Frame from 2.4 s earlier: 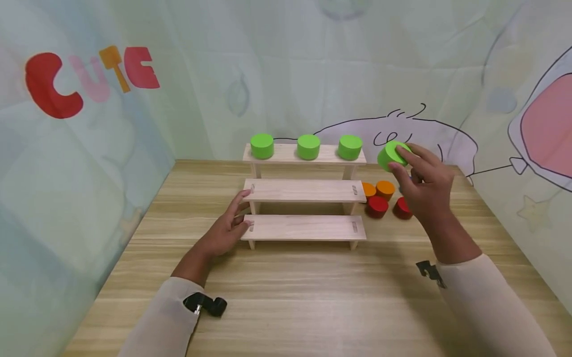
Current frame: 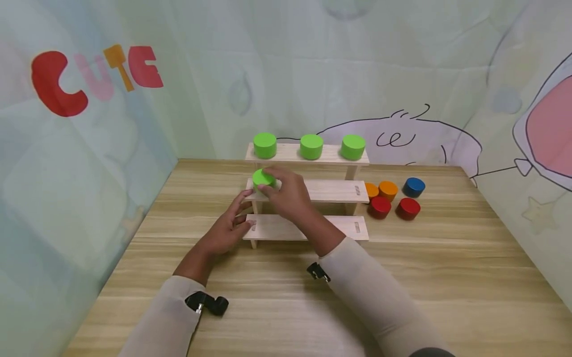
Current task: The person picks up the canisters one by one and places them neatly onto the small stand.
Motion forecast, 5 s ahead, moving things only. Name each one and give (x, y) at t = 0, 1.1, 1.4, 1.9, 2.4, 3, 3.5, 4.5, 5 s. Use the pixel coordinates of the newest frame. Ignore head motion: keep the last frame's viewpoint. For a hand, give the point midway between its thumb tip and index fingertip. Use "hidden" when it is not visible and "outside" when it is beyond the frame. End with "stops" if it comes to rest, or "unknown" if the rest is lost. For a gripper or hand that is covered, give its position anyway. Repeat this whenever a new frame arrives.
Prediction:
right hand: (250, 178) (250, 180) (256, 180) (277, 186) (312, 195) (339, 191) (365, 185) (400, 189) (400, 200)

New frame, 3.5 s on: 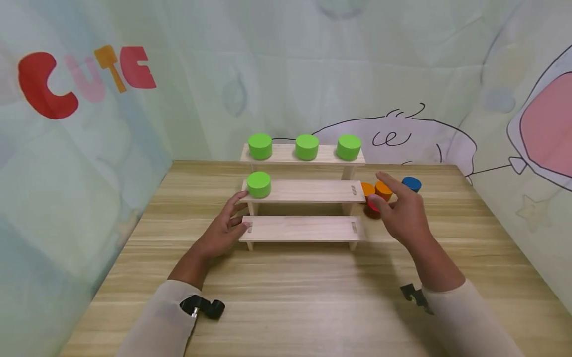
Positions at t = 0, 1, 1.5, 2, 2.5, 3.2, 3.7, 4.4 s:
red round canister: (405, 208) (405, 208) (405, 208) (405, 208) (405, 208) (405, 207) (405, 208) (415, 196)
right hand: (361, 184) (396, 188) (396, 199) (394, 201) (391, 206) (392, 209) (392, 209) (403, 193)

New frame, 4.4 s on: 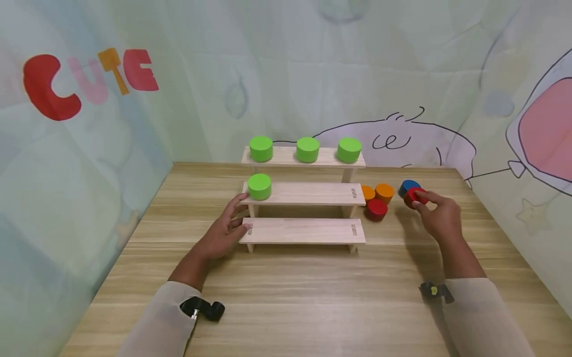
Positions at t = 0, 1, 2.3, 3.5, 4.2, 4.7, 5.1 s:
red round canister: (415, 198) (417, 181) (353, 166) (311, 183) (307, 187) stops
right hand: (403, 196) (405, 178) (343, 166) (298, 182) (294, 187) (297, 187) (310, 185)

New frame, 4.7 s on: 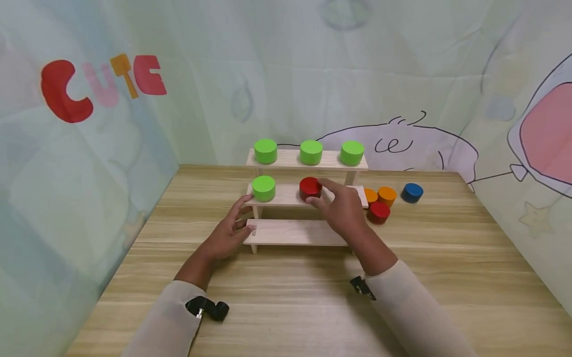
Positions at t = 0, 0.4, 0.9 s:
right hand: (301, 189) (313, 187) (335, 183)

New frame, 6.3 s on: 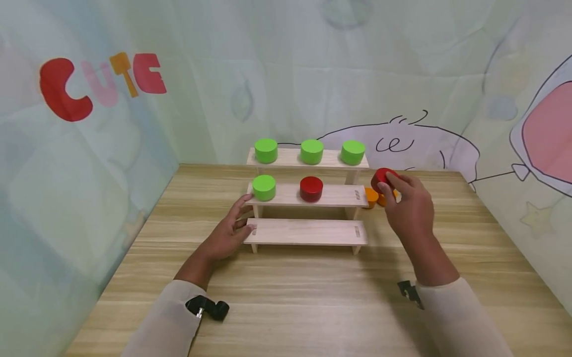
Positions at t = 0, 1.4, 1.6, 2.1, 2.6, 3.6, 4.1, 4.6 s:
red round canister: (384, 180) (357, 186) (354, 187) stops
right hand: (371, 178) (344, 185) (343, 186) (341, 188) (340, 189) (371, 172) (363, 178) (358, 190)

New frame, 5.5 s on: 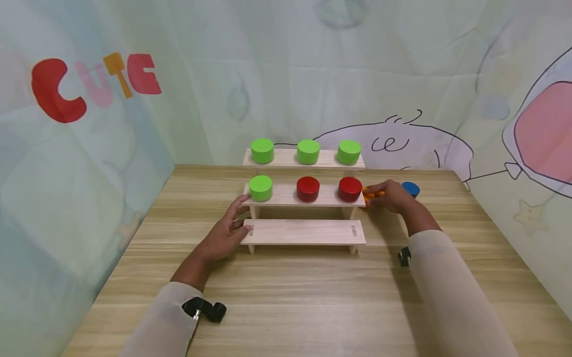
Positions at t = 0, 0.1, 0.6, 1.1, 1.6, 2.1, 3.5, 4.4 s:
orange round canister: (367, 196) (367, 196) (368, 195) (369, 187) (376, 181) (382, 167) (306, 183) (263, 219)
right hand: (354, 197) (354, 197) (353, 196) (357, 185) (363, 179) (368, 167) (293, 186) (252, 220)

